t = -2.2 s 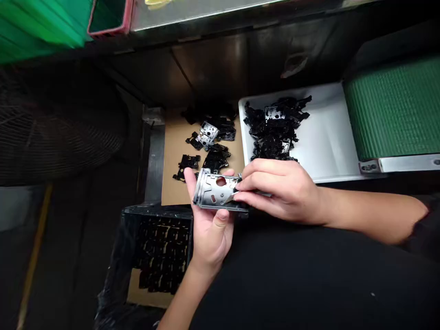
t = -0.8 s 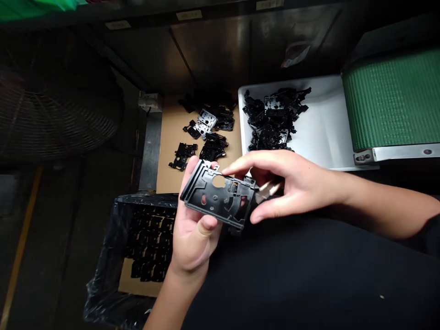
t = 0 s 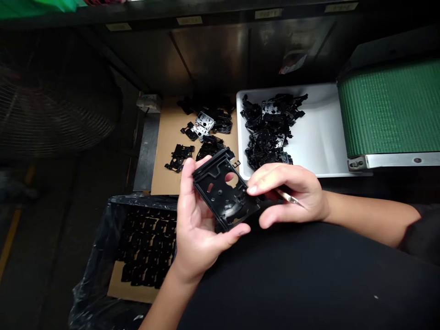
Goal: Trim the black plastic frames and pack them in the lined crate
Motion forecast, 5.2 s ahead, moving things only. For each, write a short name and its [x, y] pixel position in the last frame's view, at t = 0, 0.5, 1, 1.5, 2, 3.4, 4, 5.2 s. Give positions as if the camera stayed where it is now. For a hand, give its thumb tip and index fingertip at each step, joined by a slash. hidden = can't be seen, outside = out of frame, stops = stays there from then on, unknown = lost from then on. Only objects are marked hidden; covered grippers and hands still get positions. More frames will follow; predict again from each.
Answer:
black plastic frame: [225, 191] [225, 198] [228, 175] [225, 174] [234, 183] [233, 188] stops
small metal trimming knife: [289, 198] [290, 163] [288, 161] [295, 169] [289, 156] [298, 152] [308, 176] [315, 190]
left hand: [253, 230]/[190, 161] [253, 242]/[195, 166] [215, 184]/[218, 161] [252, 215]/[190, 149] [258, 214]/[202, 155] [260, 224]/[194, 162] [260, 227]/[196, 163] [251, 219]/[199, 167]
right hand: [262, 228]/[252, 197] [264, 198]/[242, 157] [248, 191]/[249, 172] [260, 193]/[254, 174] [254, 185]/[244, 134] [266, 166]/[253, 157] [276, 207]/[269, 190] [277, 219]/[270, 198]

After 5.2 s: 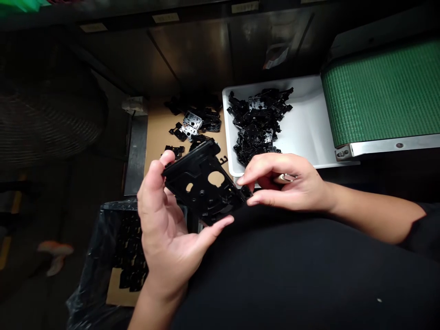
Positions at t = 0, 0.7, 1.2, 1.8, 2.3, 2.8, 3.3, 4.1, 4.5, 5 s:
black plastic frame: hidden hidden hidden [172, 159] [164, 164] hidden [48, 294] [77, 305] [74, 312] [73, 315]
small metal trimming knife: [285, 179] [282, 181] [281, 180] [269, 162] [259, 161] [240, 180] [151, 269] hidden hidden [152, 239]
left hand: [228, 214]/[159, 162] [232, 226]/[196, 167] unknown
right hand: [250, 211]/[242, 191] [246, 214]/[244, 193] [249, 211]/[241, 191] [236, 204]/[231, 180] [228, 206]/[220, 181] [205, 228]/[198, 201] [140, 283]/[132, 274] unknown

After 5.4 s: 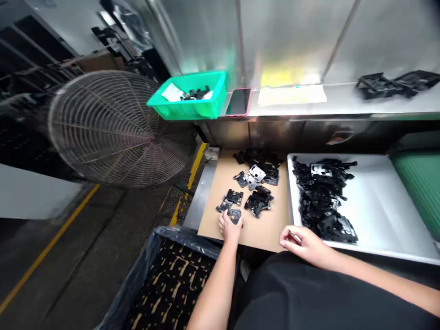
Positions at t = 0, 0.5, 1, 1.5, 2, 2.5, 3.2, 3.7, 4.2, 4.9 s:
black plastic frame: [234, 215] [290, 201] [313, 223] [236, 275] [181, 325] outside outside [221, 298] [237, 288] [287, 274]
small metal trimming knife: [294, 237] [307, 211] [297, 209] [273, 224] [251, 262] [235, 274] [246, 262] [251, 261] [258, 261] [323, 271]
left hand: [237, 213]/[229, 210] [254, 213]/[262, 214] [260, 220]/[287, 226] [244, 244]/[266, 235] [234, 280]/[222, 225] [232, 292]/[213, 234] [237, 287]/[212, 234] [245, 287]/[222, 233] [245, 292]/[225, 226] [284, 301]/[246, 215]
right hand: [280, 246]/[284, 248] [295, 214]/[290, 211] [283, 219]/[277, 213] [261, 226]/[251, 216] [255, 262]/[246, 259] [242, 279]/[244, 277] [251, 271]/[255, 270] [255, 268]/[261, 267] [265, 264]/[266, 263] [295, 302]/[293, 268]

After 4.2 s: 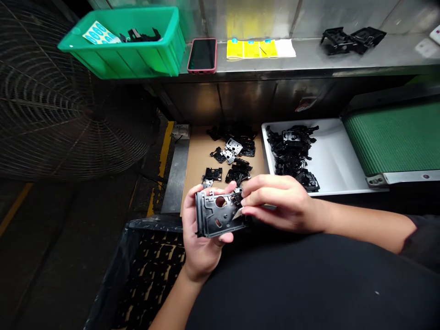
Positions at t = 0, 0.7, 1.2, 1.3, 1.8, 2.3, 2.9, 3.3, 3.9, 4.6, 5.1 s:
black plastic frame: [219, 212] [247, 203] [259, 199] [259, 192] [290, 161] [309, 162] [322, 179] [312, 188] [265, 202] [252, 211] [255, 209]
small metal trimming knife: [241, 212] [297, 204] [306, 175] [314, 176] [333, 150] [351, 150] [365, 168] [361, 159] [276, 188] [273, 192] [306, 184]
left hand: [231, 239]/[202, 188] [267, 240]/[224, 176] [282, 230]/[238, 174] [286, 220]/[236, 171] [290, 164]/[286, 159] [312, 165]/[301, 159] [347, 201]/[294, 155] [343, 227]/[297, 161] [277, 231]/[244, 185] [278, 244]/[227, 189] [290, 256]/[231, 181]
right hand: [248, 212]/[249, 212] [276, 235]/[273, 210] [288, 199]/[272, 165] [298, 206]/[280, 176] [308, 163]/[306, 158] [327, 166]/[325, 159] [349, 195]/[347, 180] [346, 181]/[324, 154] [269, 212]/[255, 182] [260, 204]/[239, 169] [287, 207]/[272, 194]

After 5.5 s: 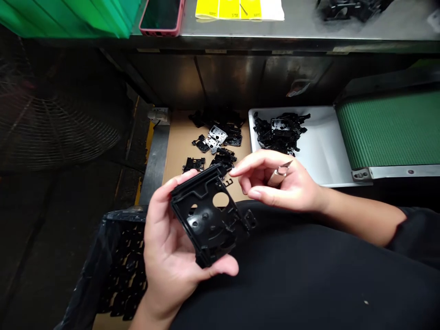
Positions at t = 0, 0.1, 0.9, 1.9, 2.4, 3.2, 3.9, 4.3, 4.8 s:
black plastic frame: [209, 215] [206, 214] [202, 214] [212, 218] [200, 250] [178, 246] [174, 251] [187, 242] [197, 236]
small metal trimming knife: [279, 174] [282, 176] [282, 195] [271, 202] [273, 240] [256, 238] [261, 230] [270, 224] [268, 216]
left hand: [245, 269]/[180, 178] [243, 267]/[177, 177] [242, 257]/[170, 180] [195, 251]/[213, 196] [231, 313]/[162, 217] [211, 292]/[134, 221] [215, 289]/[127, 229] [223, 279]/[145, 216] [230, 268]/[162, 215]
right hand: [249, 202]/[234, 178] [250, 203]/[236, 182] [252, 237]/[241, 216] [236, 237]/[238, 216] [245, 271]/[234, 250] [226, 263]/[215, 245] [225, 266]/[218, 245] [235, 260]/[228, 239] [240, 250]/[231, 228]

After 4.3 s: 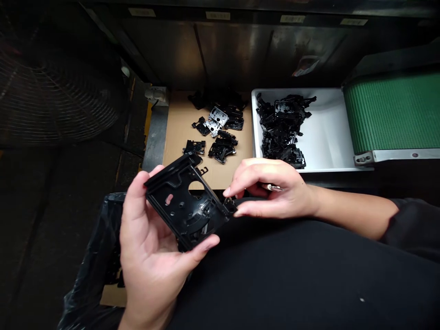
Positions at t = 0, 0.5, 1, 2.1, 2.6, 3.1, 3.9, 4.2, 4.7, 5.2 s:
black plastic frame: [187, 203] [197, 200] [187, 210] [134, 277] [169, 306] [179, 297] hidden hidden hidden hidden
black plastic frame: [222, 148] [222, 148] [222, 148] [222, 148] [222, 148] [222, 148] [220, 148] [213, 149] [220, 153] [247, 170]
small metal trimming knife: [272, 187] [270, 183] [257, 191] [158, 293] [166, 284] [174, 268] [258, 191] [279, 171] [274, 154] [268, 148]
left hand: [223, 241]/[144, 176] [229, 233]/[161, 177] [221, 241]/[151, 192] [132, 294]/[130, 263] [170, 302]/[164, 304] [181, 298]/[177, 297] [223, 150]/[214, 144] [219, 152]/[203, 140] [221, 158]/[207, 150] [260, 197]/[220, 150]
right hand: [235, 221]/[228, 201] [240, 213]/[232, 194] [229, 223]/[221, 206] [147, 305]/[134, 304] [162, 301]/[164, 294] [169, 283]/[172, 277] [245, 198]/[242, 197] [267, 175]/[264, 177] [263, 159]/[261, 163] [252, 163]/[243, 153]

